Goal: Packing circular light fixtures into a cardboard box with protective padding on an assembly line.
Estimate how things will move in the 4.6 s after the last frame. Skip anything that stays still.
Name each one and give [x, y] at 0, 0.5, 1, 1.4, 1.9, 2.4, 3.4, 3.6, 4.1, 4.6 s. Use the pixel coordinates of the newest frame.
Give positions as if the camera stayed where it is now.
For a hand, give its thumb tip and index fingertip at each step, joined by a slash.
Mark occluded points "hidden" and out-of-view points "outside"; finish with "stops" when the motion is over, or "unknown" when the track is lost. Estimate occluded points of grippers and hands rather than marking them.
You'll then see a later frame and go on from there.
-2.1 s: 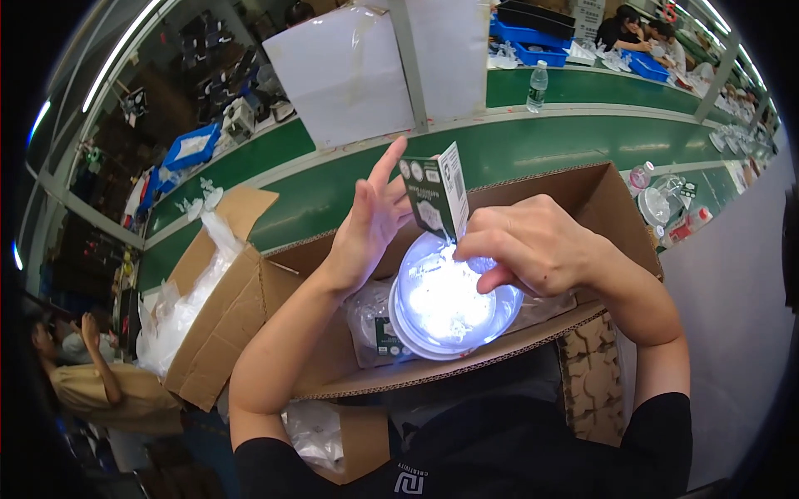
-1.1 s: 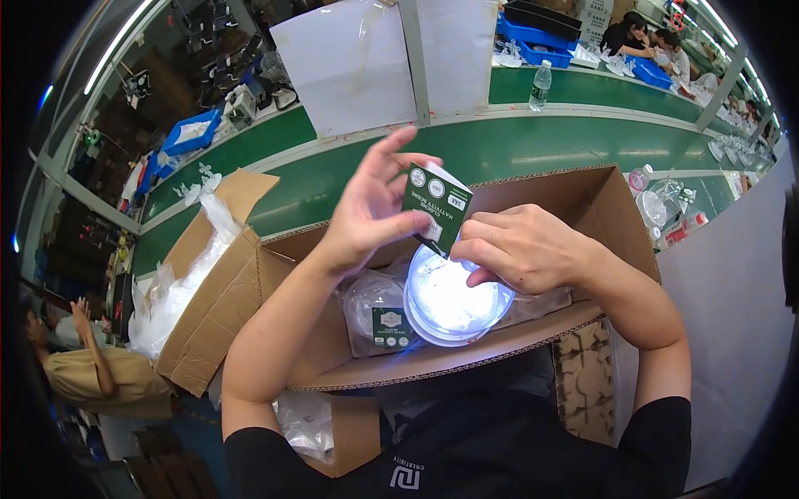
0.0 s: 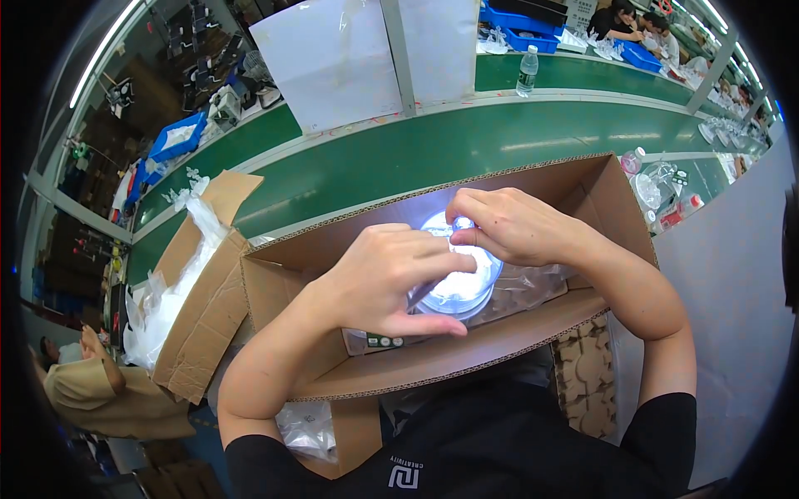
lit clear dome light with green tag: [459, 268] [455, 262] [456, 285] [438, 278] [444, 281] [447, 282] stops
left hand: [451, 338]/[464, 271] [439, 305]/[463, 285] [426, 248]/[428, 236] [426, 244]/[427, 238] [426, 237]/[423, 232] [424, 231]/[422, 227] [412, 232]/[411, 230] [408, 233]/[409, 229] [406, 247]/[407, 240] [408, 257]/[414, 245]
right hand: [454, 242]/[458, 220] [459, 247]/[460, 227] [465, 261]/[463, 245] [455, 265]/[454, 242] [468, 286]/[463, 264] [471, 289]/[467, 268] [499, 256]/[493, 236] [498, 241]/[493, 223] [482, 244]/[470, 227] [467, 236]/[447, 215]

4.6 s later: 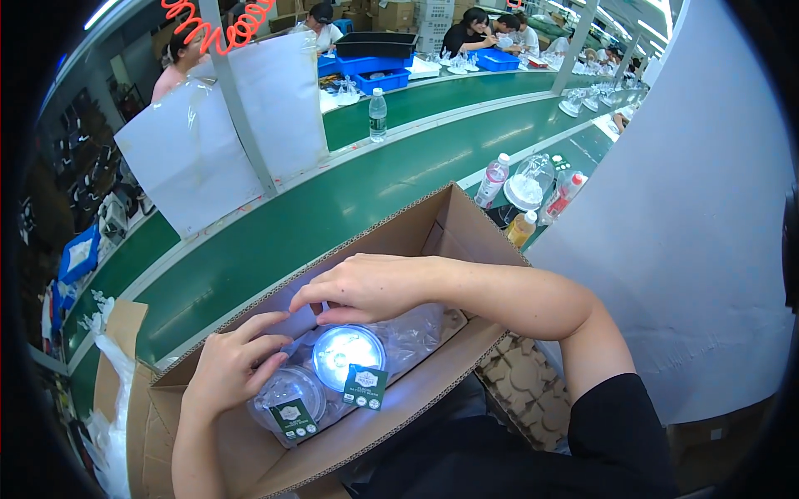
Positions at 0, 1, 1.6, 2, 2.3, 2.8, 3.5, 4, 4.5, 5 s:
left hand: [283, 359]/[284, 346] [282, 358]/[287, 346] [283, 362]/[289, 352] [285, 361]/[290, 350] [278, 352]/[284, 339] [275, 334]/[253, 293] [274, 338]/[261, 300] [274, 336]/[273, 309] [277, 335]/[278, 315] [276, 339]/[283, 318]
right hand: [326, 325]/[302, 310] [319, 322]/[298, 310] [327, 328]/[301, 316] [327, 324]/[301, 312] [325, 328]/[305, 318] [326, 332]/[289, 324] [329, 341]/[290, 334] [332, 349]/[291, 332] stops

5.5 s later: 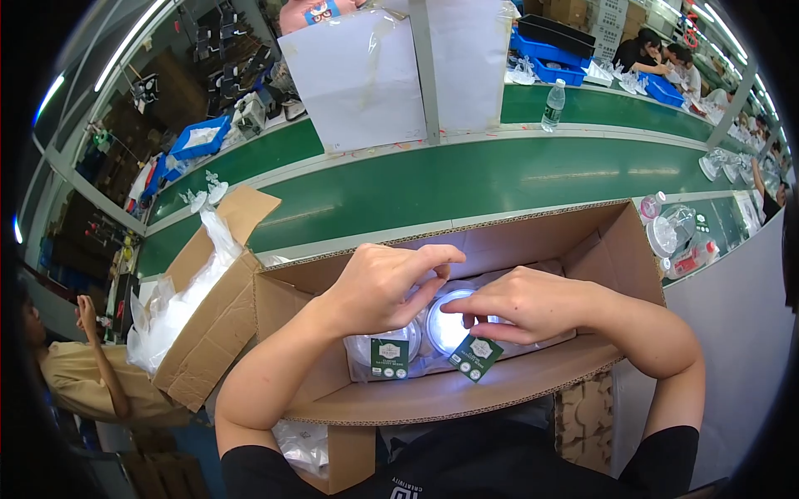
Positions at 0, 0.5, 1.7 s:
right hand: [480, 331]/[446, 308] [482, 306]/[454, 282] [485, 300]/[459, 282]

